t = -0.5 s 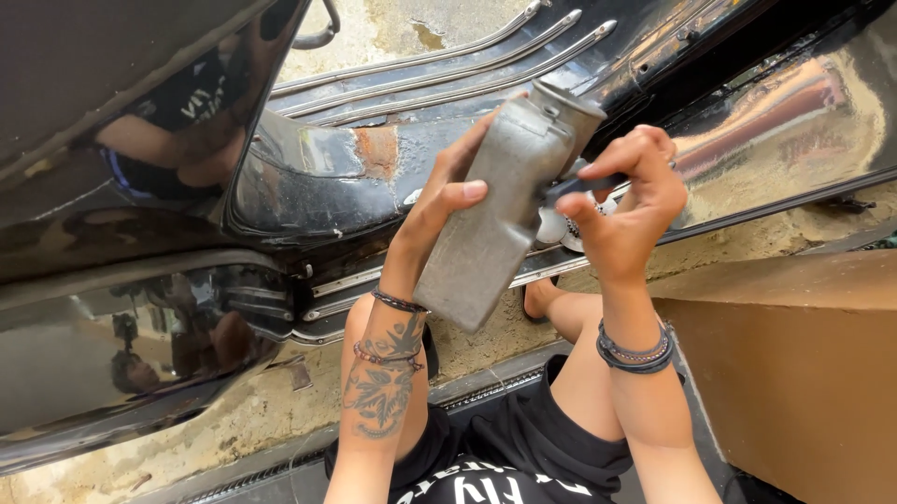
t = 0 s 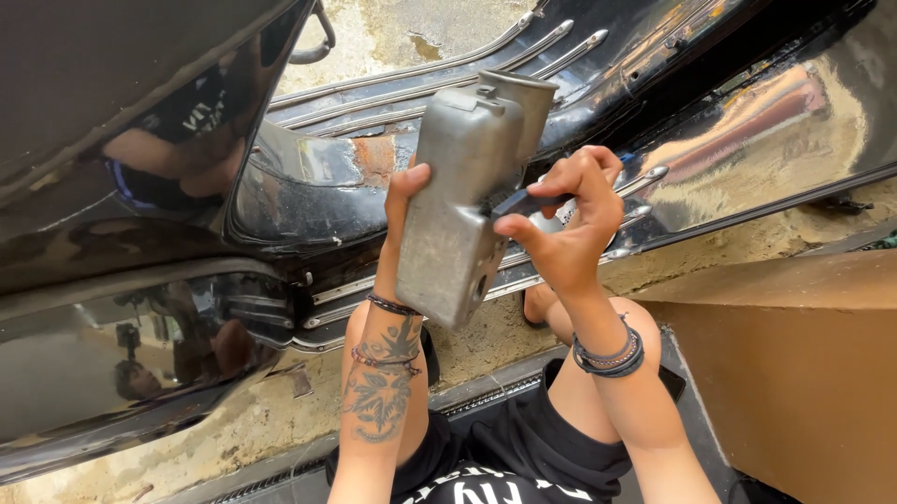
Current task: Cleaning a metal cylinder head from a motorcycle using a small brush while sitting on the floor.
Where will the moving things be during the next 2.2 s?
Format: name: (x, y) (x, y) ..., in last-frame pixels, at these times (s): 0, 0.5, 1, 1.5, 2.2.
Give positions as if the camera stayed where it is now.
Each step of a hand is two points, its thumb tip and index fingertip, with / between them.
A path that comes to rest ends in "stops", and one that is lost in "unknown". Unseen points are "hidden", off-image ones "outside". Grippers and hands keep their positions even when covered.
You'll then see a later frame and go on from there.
grey metal engine part: (468, 196) (493, 207) (496, 219) (477, 202) (465, 202)
small black brush: (526, 203) (575, 170) (597, 166) (559, 172) (528, 201)
left hand: (435, 168)/(473, 126) (472, 174)/(507, 112) (473, 191)/(498, 134) (443, 171)/(479, 130) (447, 182)/(452, 94)
right hand: (494, 225)/(538, 195) (552, 192)/(583, 165) (581, 184)/(606, 158) (538, 188)/(562, 166) (501, 225)/(531, 190)

